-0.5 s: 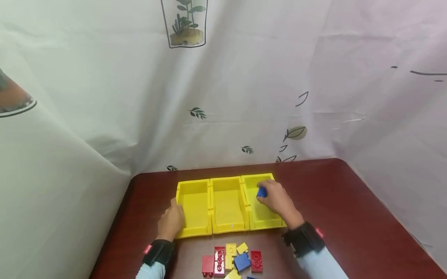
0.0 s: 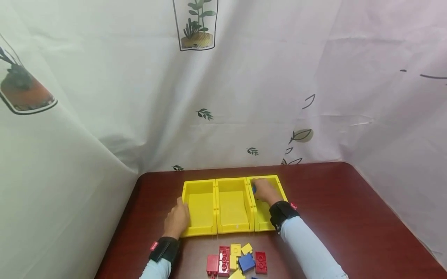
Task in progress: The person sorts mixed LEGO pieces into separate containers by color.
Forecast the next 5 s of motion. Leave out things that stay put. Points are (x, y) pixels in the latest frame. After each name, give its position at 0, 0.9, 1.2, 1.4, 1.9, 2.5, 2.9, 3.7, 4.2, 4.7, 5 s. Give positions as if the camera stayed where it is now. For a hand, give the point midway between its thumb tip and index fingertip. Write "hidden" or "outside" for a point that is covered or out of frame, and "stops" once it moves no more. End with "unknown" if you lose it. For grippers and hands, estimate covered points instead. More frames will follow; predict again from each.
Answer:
wide blue brick: (247, 263) (247, 263) (247, 263) (247, 263) (244, 266) (244, 266) (244, 266) (256, 177) (254, 183) stops
right hand: (254, 193) (255, 192) (252, 192) (242, 214) (242, 272) (244, 272) (244, 271) (257, 181) (255, 187) stops

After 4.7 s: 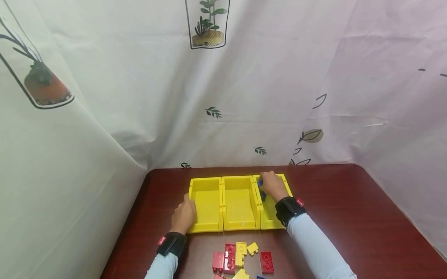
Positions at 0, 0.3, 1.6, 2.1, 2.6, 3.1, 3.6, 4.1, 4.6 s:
dark blue brick: (261, 277) (261, 277) hidden hidden hidden (274, 177) (269, 183) hidden hidden

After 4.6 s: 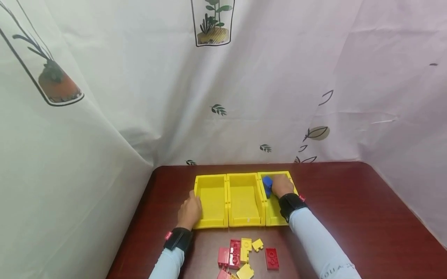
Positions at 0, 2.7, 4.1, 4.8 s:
right hand: (276, 189) (252, 262) (276, 189) (278, 187)

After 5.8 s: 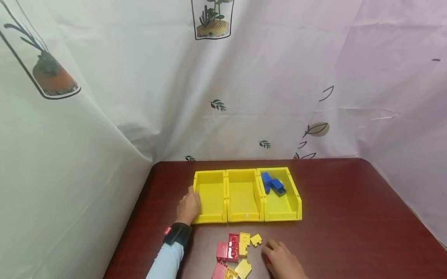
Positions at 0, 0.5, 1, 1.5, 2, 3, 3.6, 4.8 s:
flat red brick: (266, 257) (266, 257) (265, 253) (237, 189) hidden hidden hidden (234, 188)
right hand: (266, 267) (266, 266) (262, 257) (235, 192) (231, 184) (232, 188) (234, 189) (228, 258)

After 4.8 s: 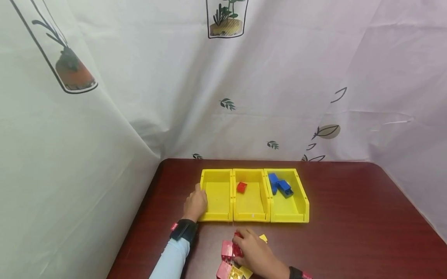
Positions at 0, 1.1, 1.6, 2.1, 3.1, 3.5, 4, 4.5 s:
long red brick: (237, 246) (239, 239) (248, 182) (249, 191) stops
right hand: (233, 256) (237, 243) (247, 187) (248, 187) (249, 188) (245, 184) (222, 238) outside

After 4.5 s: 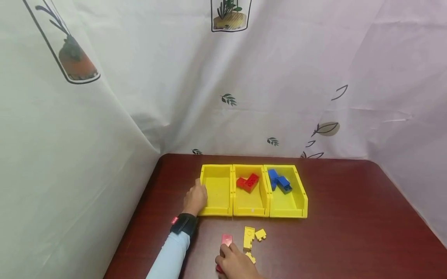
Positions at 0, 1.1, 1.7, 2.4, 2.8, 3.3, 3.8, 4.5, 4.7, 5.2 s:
small red brick: (219, 268) (218, 259) (244, 174) (248, 177) (248, 178) (250, 177) stops
right hand: (219, 275) (214, 260) (243, 178) (248, 179) (248, 178) (237, 176) (213, 238) (222, 248) stops

